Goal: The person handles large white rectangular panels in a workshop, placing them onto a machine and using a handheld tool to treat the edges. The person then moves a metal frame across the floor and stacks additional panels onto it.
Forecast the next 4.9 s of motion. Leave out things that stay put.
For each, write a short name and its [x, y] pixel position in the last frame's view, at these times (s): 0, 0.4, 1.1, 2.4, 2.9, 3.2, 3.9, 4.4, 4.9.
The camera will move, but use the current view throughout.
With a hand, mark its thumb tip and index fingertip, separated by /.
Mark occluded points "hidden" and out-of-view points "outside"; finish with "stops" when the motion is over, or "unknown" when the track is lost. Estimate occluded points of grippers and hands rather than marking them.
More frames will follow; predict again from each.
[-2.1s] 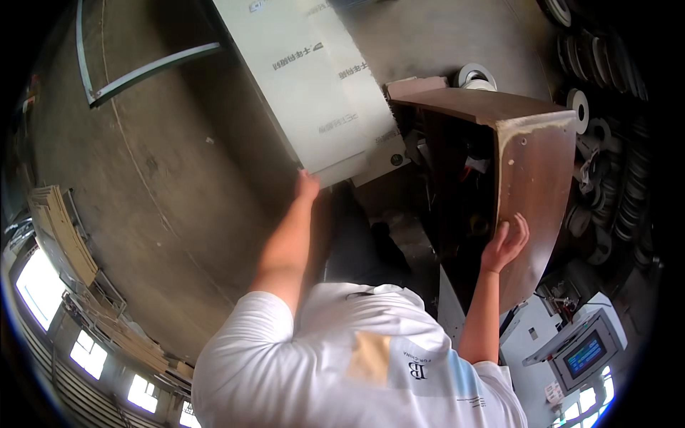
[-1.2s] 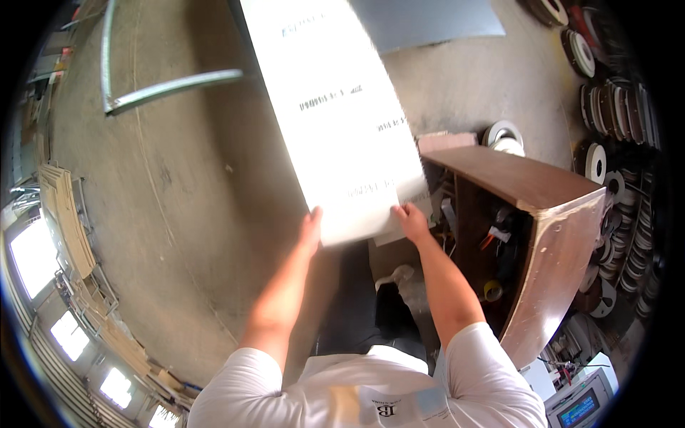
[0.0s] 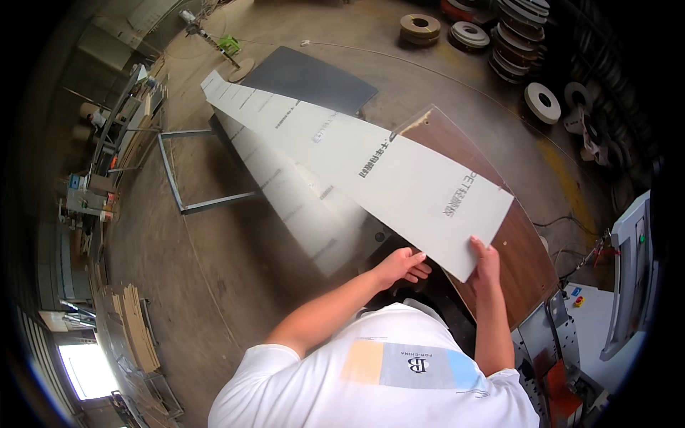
long white printed panel: [342, 148] [374, 158] [369, 155] [464, 250] [486, 263] [489, 257] [492, 270] [499, 286] [492, 273]
left hand: [422, 252]/[424, 260] [353, 201]/[360, 208] [339, 167]/[344, 178] [388, 207]/[387, 213] [428, 226]/[411, 237] [427, 225]/[414, 235] [410, 221]/[401, 231] [435, 262]/[427, 269] [458, 317]/[452, 319]
right hand: [473, 238]/[468, 237] [558, 285]/[551, 286] [566, 302]/[565, 313] [518, 382]/[507, 387] [520, 388]/[502, 401] [514, 360]/[499, 363] [516, 371]/[510, 372] [523, 389]/[518, 388] [517, 358]/[527, 367]

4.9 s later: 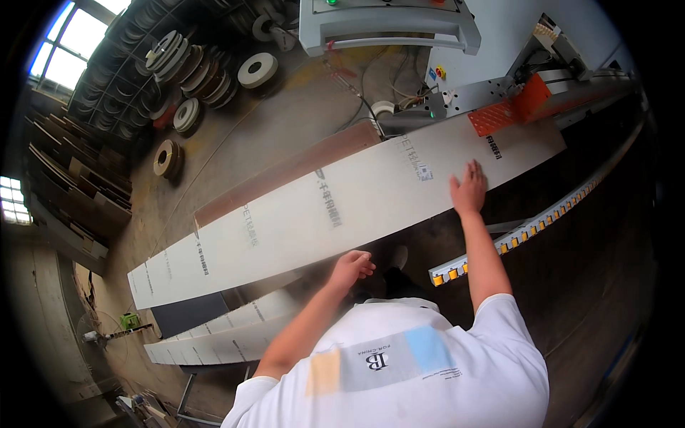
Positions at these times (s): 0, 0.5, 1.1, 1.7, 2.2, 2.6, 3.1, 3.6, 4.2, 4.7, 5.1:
long white printed panel: [342, 201] [309, 213] [333, 213] [318, 215] [350, 206] [394, 190] [389, 186] [385, 189] [426, 170] [414, 182] [454, 163]
left hand: [365, 254]/[370, 258] [324, 302]/[327, 302] [321, 306]/[324, 307] [305, 318]/[306, 324] [317, 295]/[319, 298] [317, 307]/[317, 309] [311, 320]/[314, 320] [315, 311]/[314, 310] [309, 327]/[309, 327] [303, 326]/[303, 326] [310, 309]/[308, 311]
right hand: [454, 177]/[470, 162] [329, 224]/[343, 200] [388, 203]/[394, 181] [330, 217]/[343, 192] [330, 231]/[336, 206] [367, 216]/[373, 190] [335, 218]/[351, 193] [337, 221]/[345, 200] [392, 191]/[404, 172] [301, 239]/[313, 214] [333, 228]/[343, 204]

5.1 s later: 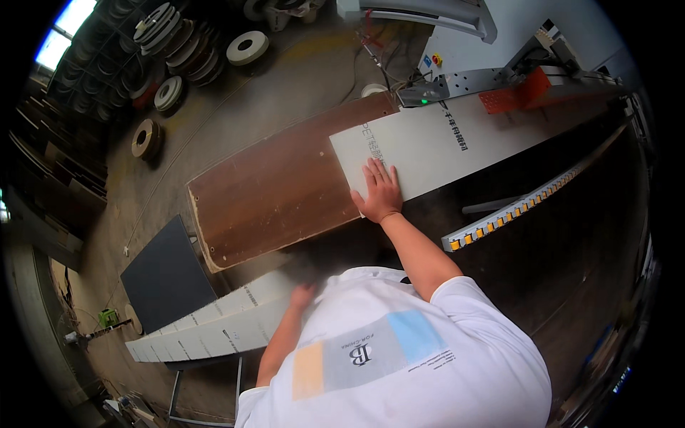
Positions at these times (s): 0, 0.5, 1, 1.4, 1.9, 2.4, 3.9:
long white printed panel: [476, 131] [503, 123] [526, 129] [539, 128] [539, 128] hidden hidden
long white printed panel: [214, 334] [214, 334] [214, 334] [214, 334] [214, 334] [244, 332] [221, 344]
left hand: [315, 286]/[311, 289] [323, 278]/[317, 278] [346, 280]/[343, 280] [356, 287]/[351, 282] [345, 261]/[329, 251] [335, 317]/[342, 316] [298, 348]/[312, 338]
right hand: [355, 191]/[366, 166] [398, 172]/[407, 150] [435, 157]/[442, 139] [430, 164]/[427, 154] [339, 246]/[329, 269] [305, 241]/[291, 225] [292, 310]/[305, 298]

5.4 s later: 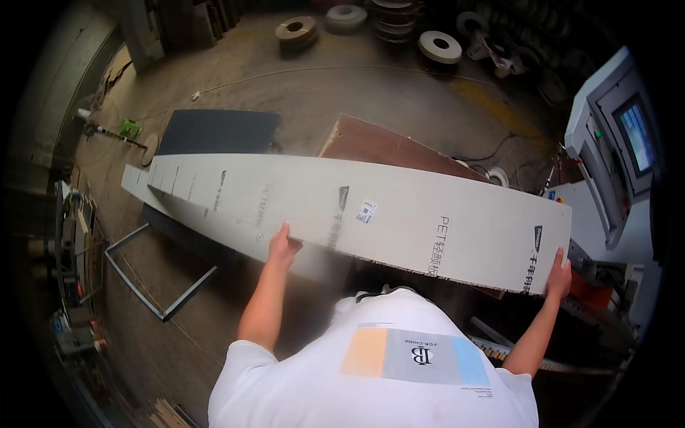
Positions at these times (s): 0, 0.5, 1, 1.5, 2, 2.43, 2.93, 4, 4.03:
long white printed panel: [326, 209] [394, 222] [420, 237] [462, 234] [438, 224] [426, 214] [447, 226] [476, 236] [477, 238]
left hand: [285, 222]/[293, 225] [278, 222]/[286, 224] [315, 229]/[318, 232] [385, 230]/[372, 244] [395, 244]/[387, 255] [381, 161]/[361, 143] [441, 297]/[451, 292] [409, 254]/[425, 242] [412, 255]/[428, 243]
right hand: [561, 248]/[562, 258] [541, 266]/[538, 279] [540, 293]/[534, 303] [556, 296]/[559, 307] [516, 285]/[508, 287] [518, 285]/[508, 287] [518, 283]/[509, 283] [536, 295]/[530, 295] [537, 296]/[531, 295]

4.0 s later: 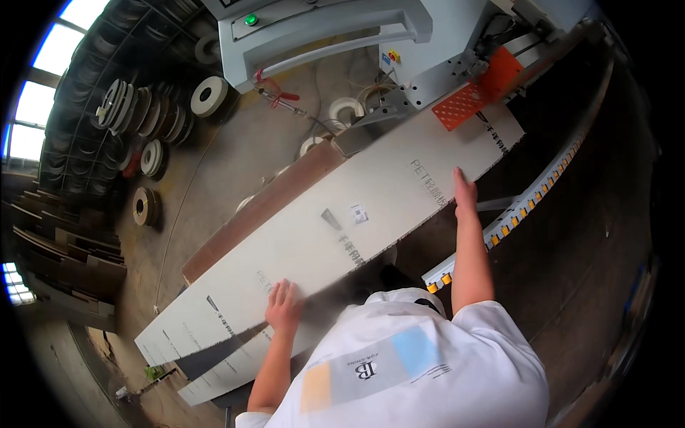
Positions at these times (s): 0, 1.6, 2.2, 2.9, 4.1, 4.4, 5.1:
long white printed panel: [330, 225] [291, 257] [336, 232] [386, 194] [394, 193] stops
air blow gun with hose: [278, 101] hidden hidden [274, 94] [250, 281] [238, 308] [199, 307]
left hand: [300, 299]/[294, 285] [260, 318]/[251, 311] [280, 279]/[275, 269] [276, 98]/[276, 91] [239, 283]/[234, 271] [225, 291]/[217, 282] [206, 310]/[200, 300]
right hand: [458, 168]/[456, 170] [336, 240]/[339, 216] [322, 254]/[333, 228] [383, 217]/[394, 190] [393, 203]/[400, 182] [414, 182]/[424, 160] [358, 223]/[367, 198]

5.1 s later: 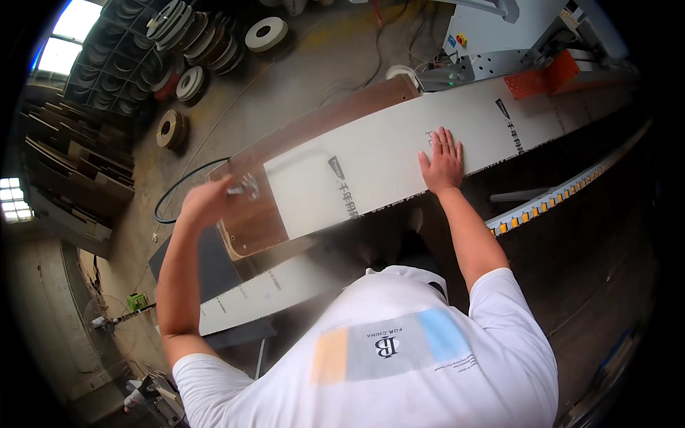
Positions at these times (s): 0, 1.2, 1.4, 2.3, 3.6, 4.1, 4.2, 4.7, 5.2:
long white printed panel: [466, 131] [511, 125] [521, 119] [555, 107] hidden hidden hidden hidden hidden
air blow gun with hose: [246, 187] [275, 189] [300, 204] [336, 195] [308, 314] [234, 327] [228, 325] [239, 298] [197, 203]
left hand: [245, 203]/[238, 192] [274, 208]/[269, 197] [288, 213]/[282, 201] [326, 206]/[321, 192] [313, 314]/[315, 317] [240, 325]/[242, 327] [233, 324]/[235, 326] [245, 298]/[247, 300] [200, 214]/[194, 208]
right hand: [423, 153]/[436, 132] [417, 159]/[426, 140] [433, 152]/[441, 134] [485, 144]/[473, 155] [336, 202]/[329, 196] [346, 224]/[342, 217] [345, 224]/[340, 217] [349, 210]/[339, 200] [391, 199]/[390, 193]

